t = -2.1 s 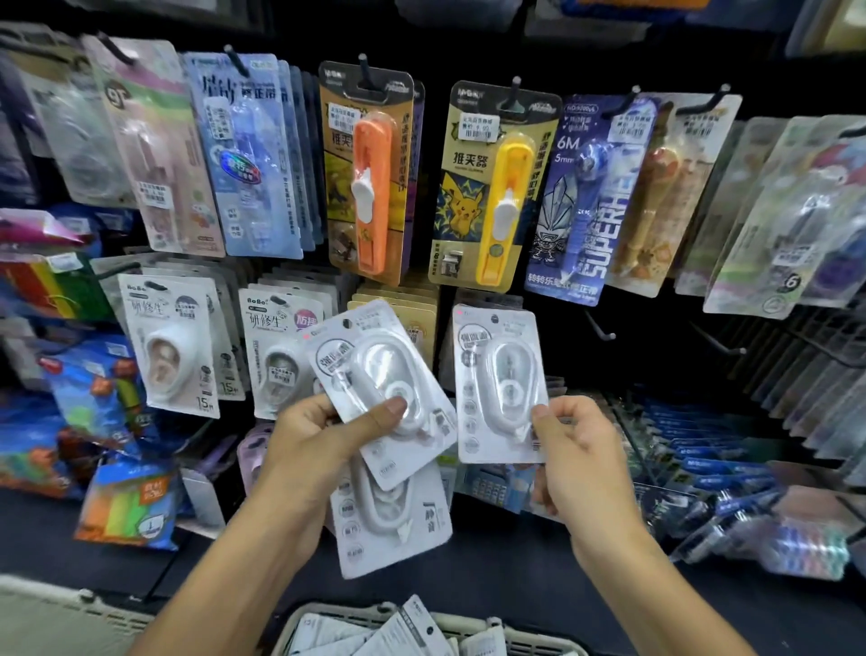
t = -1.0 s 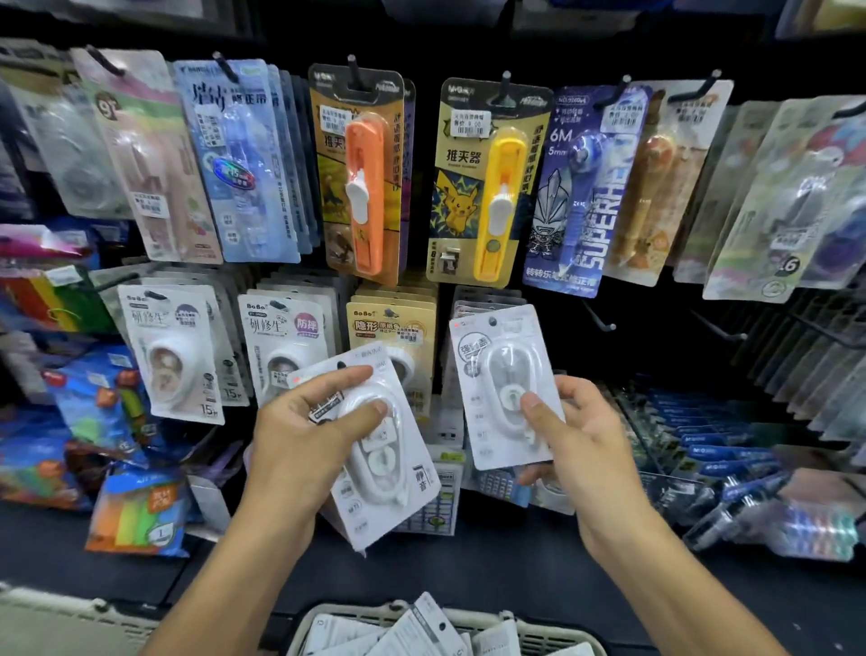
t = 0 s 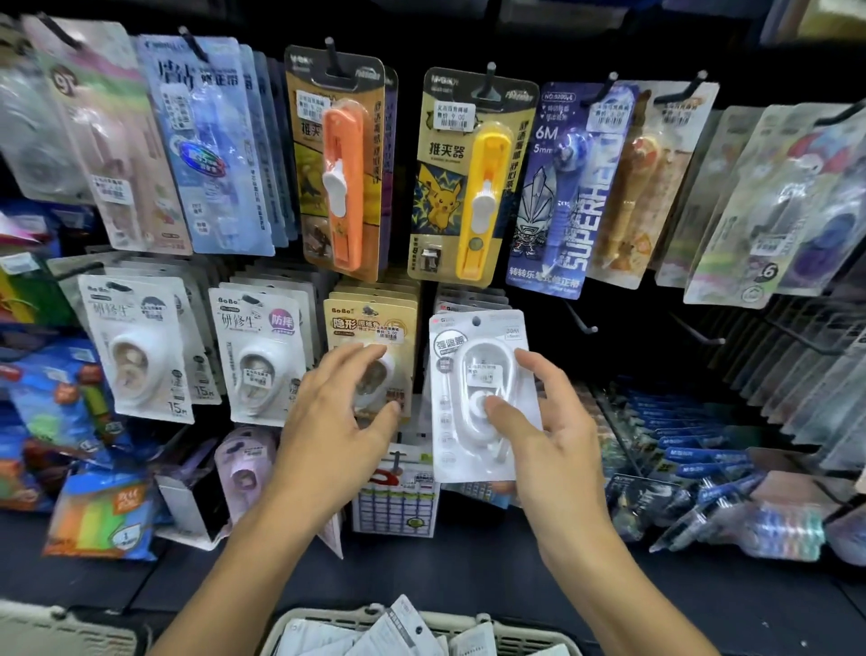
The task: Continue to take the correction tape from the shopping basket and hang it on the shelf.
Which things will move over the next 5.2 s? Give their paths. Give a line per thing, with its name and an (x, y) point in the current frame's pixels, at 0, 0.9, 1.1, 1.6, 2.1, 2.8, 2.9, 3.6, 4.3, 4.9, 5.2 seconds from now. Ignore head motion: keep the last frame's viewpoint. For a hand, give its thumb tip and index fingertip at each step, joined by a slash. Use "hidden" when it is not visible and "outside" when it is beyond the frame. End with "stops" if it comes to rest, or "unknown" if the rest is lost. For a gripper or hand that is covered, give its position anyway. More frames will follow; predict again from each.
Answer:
white correction tape pack with round logo: (483, 395) (463, 329) stops
white correction tape pack with round logo: hidden hidden hidden hidden (304, 654) outside (284, 640) outside outside outside outside
white correction tape pack with round logo: hidden outside outside outside outside outside outside (312, 630) outside outside outside
left hand: (394, 402)/(383, 344) (372, 465)/(366, 395) outside/(351, 609) outside outside outside outside/(269, 623) outside/(184, 627) outside/(211, 650) outside/(234, 637) (252, 626)/(269, 630)
right hand: (491, 396)/(515, 353) (464, 484)/(478, 437) outside/(401, 628) outside outside (352, 630)/(347, 617) (354, 646)/(351, 625) (369, 596)/(356, 602) outside/(318, 632) outside/(242, 645) outside/(270, 588)

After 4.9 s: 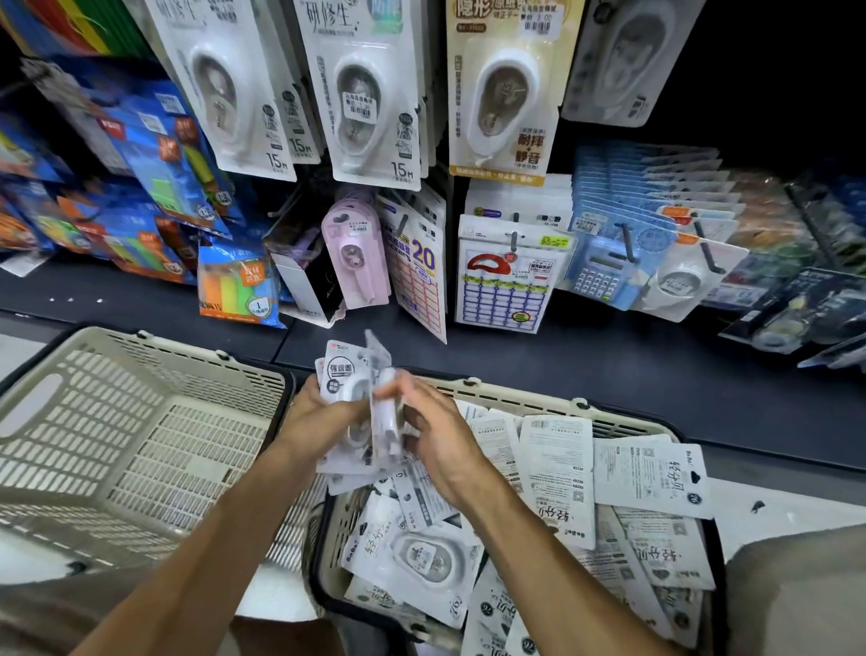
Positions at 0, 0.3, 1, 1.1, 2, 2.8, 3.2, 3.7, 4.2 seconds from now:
white correction tape pack with round logo: (352, 433) (351, 423) (335, 396) (337, 386) (508, 106) (534, 152) (548, 178) (561, 212) (516, 136)
white correction tape pack with round logo: (346, 408) (340, 399) (316, 372) (315, 362) (502, 6) (538, 73) (540, 48) (572, 65) (756, 21)
white correction tape pack with round logo: (383, 402) (384, 393) (352, 373) (352, 366) outside (602, 74) (746, 36) outside hidden
white correction tape pack with round logo: hidden (425, 499) (417, 476) (422, 455) outside outside hidden hidden hidden
left hand: (383, 401)/(362, 382) (380, 368)/(393, 379) (368, 370)/(354, 356) (368, 364)/(355, 350) (598, 31)/(534, 10) (644, 72)/(587, 48) outside/(545, 25) outside/(583, 37) (573, 8)/(515, 5)
right hand: (383, 399)/(372, 385) (357, 424)/(391, 344) (441, 493)/(431, 454) (441, 459)/(442, 457) (798, 12)/outside (656, 69)/(651, 45) (749, 30)/(734, 36) (606, 104)/(617, 91) (785, 27)/(788, 61)

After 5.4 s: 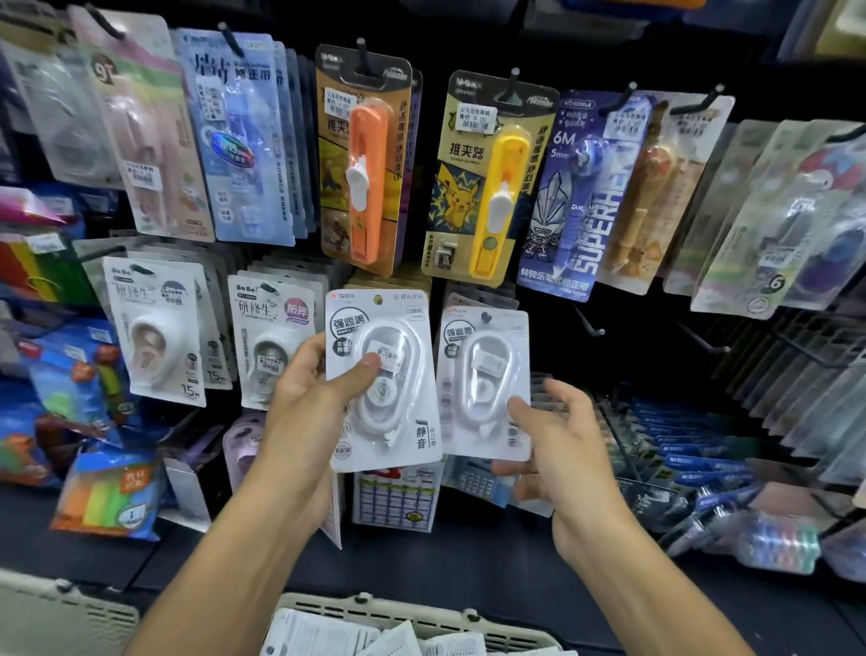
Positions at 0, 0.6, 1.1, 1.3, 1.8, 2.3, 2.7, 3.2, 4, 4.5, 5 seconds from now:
white correction tape pack with round logo: (383, 379) (483, 394) (475, 356) (468, 345) (477, 328) stops
white 76m correction tape pack: hidden hidden hidden hidden hidden hidden hidden outside outside (346, 607) (309, 592)
white 76m correction tape pack: hidden hidden hidden hidden hidden hidden hidden hidden outside outside (333, 625)
left hand: (380, 360)/(369, 331) (403, 383)/(391, 324) (391, 414)/(398, 333) (399, 416)/(403, 332) (349, 534)/(355, 458) outside/(352, 634) outside outside (354, 596)/(379, 612) (359, 626)/(360, 607) (324, 601)/(335, 584)
right hand: (508, 394)/(530, 377) (501, 394)/(526, 354) (482, 367)/(504, 365) (462, 362)/(489, 368) (478, 547)/(483, 519) outside outside outside (379, 637)/(375, 629) outside outside

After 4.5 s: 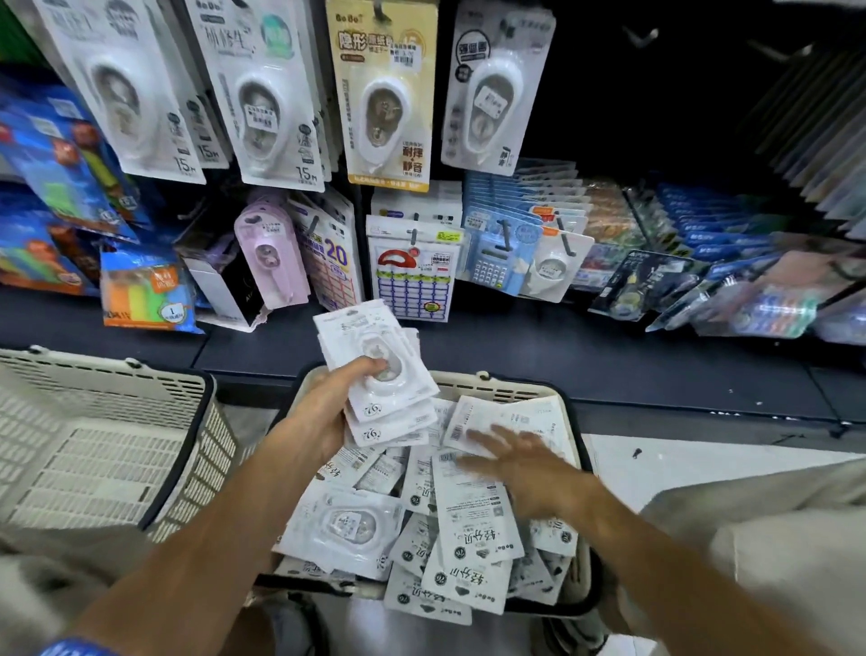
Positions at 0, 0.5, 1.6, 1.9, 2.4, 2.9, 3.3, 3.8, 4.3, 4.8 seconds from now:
white 76m correction tape pack: (376, 358) (342, 348) (414, 383) (391, 377) (371, 366) (423, 389) (447, 355) (491, 117) (480, 133) (468, 85)
white 76m correction tape pack: (387, 392) (366, 371) hidden hidden hidden hidden hidden hidden hidden (483, 139)
white 76m correction tape pack: (392, 413) (375, 399) hidden hidden hidden hidden hidden hidden hidden (458, 228)
white 76m correction tape pack: (503, 427) (482, 420) (419, 390) (397, 385) (384, 367) (434, 387) (450, 353) (493, 125) (494, 150) (645, 135)
white 76m correction tape pack: hidden hidden (509, 422) (509, 422) (491, 402) (505, 424) (527, 352) (693, 73) (646, 47) hidden
left hand: (389, 368)/(388, 361) (356, 351)/(364, 345) (439, 394)/(430, 375) (409, 382)/(393, 356) (402, 372)/(369, 338) (451, 411)/(439, 352) (478, 358)/(453, 308) (523, 114)/(475, 66) (514, 135)/(474, 100) (497, 121)/(473, 95)
right hand: (512, 499)/(452, 453) (497, 395)/(483, 402) (444, 377)/(439, 359) (532, 459)/(501, 413) (531, 415)/(507, 402) (481, 356)/(480, 353) (514, 253)/(543, 225) (662, 94)/(696, 33) (578, 117)/(584, 101) (662, 138)/(669, 132)

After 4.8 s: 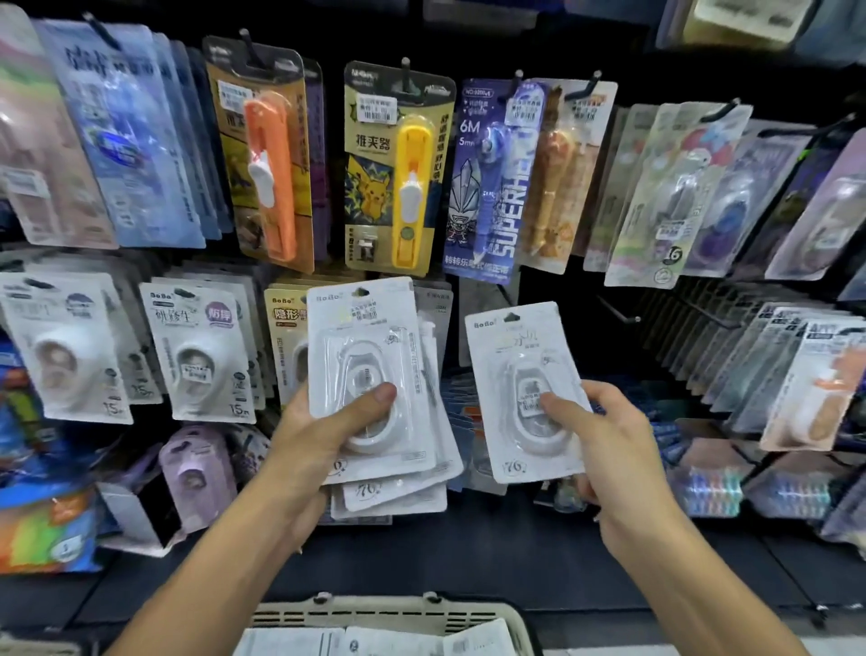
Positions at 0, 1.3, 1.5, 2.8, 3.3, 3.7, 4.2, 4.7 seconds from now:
white 76m correction tape pack: (371, 379) (526, 379) (501, 332) hidden hidden hidden hidden hidden
white 76m correction tape pack: (392, 440) (394, 427) (401, 428) (529, 379) (495, 338) stops
white 76m correction tape pack: (530, 392) (484, 305) hidden hidden hidden hidden hidden hidden
left hand: (396, 407)/(382, 369) (417, 418)/(383, 361) (432, 427)/(394, 373) (351, 391)/(344, 346) (367, 454)/(369, 414) outside outside outside
right hand: (544, 396)/(549, 389) (546, 411)/(576, 387) (460, 460)/(475, 430) (564, 430)/(565, 419) (503, 519)/(513, 482) outside outside outside

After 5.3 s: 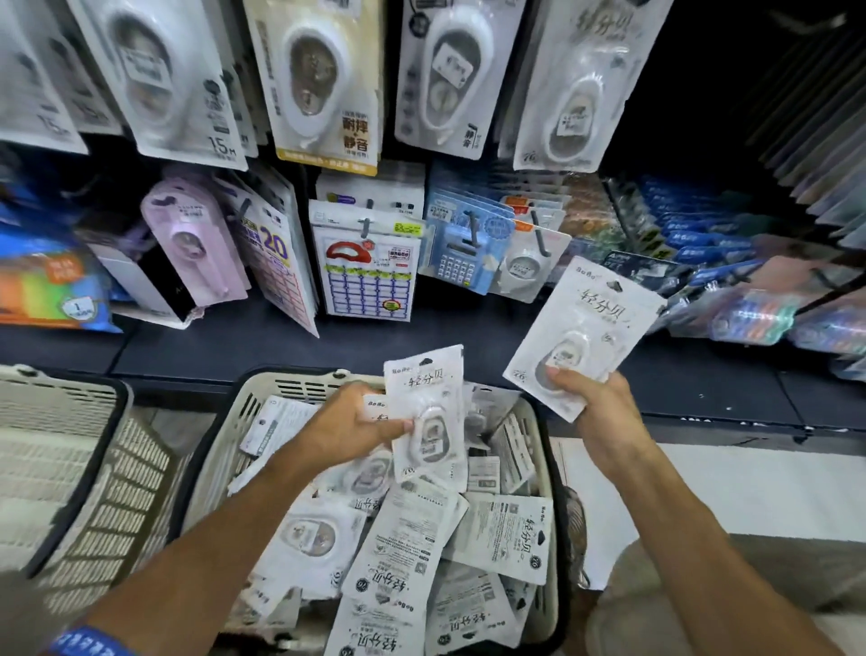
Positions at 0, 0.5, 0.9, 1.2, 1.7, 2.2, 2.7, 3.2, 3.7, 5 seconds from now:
white 76m correction tape pack: (428, 417) (375, 352) (419, 381) (453, 340) (572, 215) (676, 77) outside outside outside hidden
white 76m correction tape pack: (582, 338) (534, 372) (450, 411) (451, 383) (498, 315) (418, 200) (498, 201) (651, 169) (597, 170) (563, 52)
white 76m correction tape pack: hidden (431, 392) (428, 355) (426, 324) (419, 251) (350, 80) (405, 79) (399, 95) (391, 85) (635, 104)
white 76m correction tape pack: (368, 467) (333, 433) (370, 484) (403, 462) (449, 440) (339, 327) (412, 333) (413, 306) (407, 300) (330, 93)
left hand: (409, 420)/(388, 400) (343, 374)/(365, 347) (386, 390)/(395, 374) (414, 347)/(418, 325) (476, 285)/(464, 257) (417, 145)/(375, 67) (454, 112)/(433, 84) (423, 112)/(406, 95) (415, 99)/(395, 80) (301, 31)/(314, 11)
right hand: (539, 381)/(543, 357) (523, 387)/(502, 379) (434, 423)/(420, 398) (490, 313)/(459, 314) (560, 221)/(556, 220) (661, 111)/(656, 119) (526, 171)/(547, 131) (670, 139)/(681, 129) (651, 136)/(655, 104) (649, 160)/(705, 131)

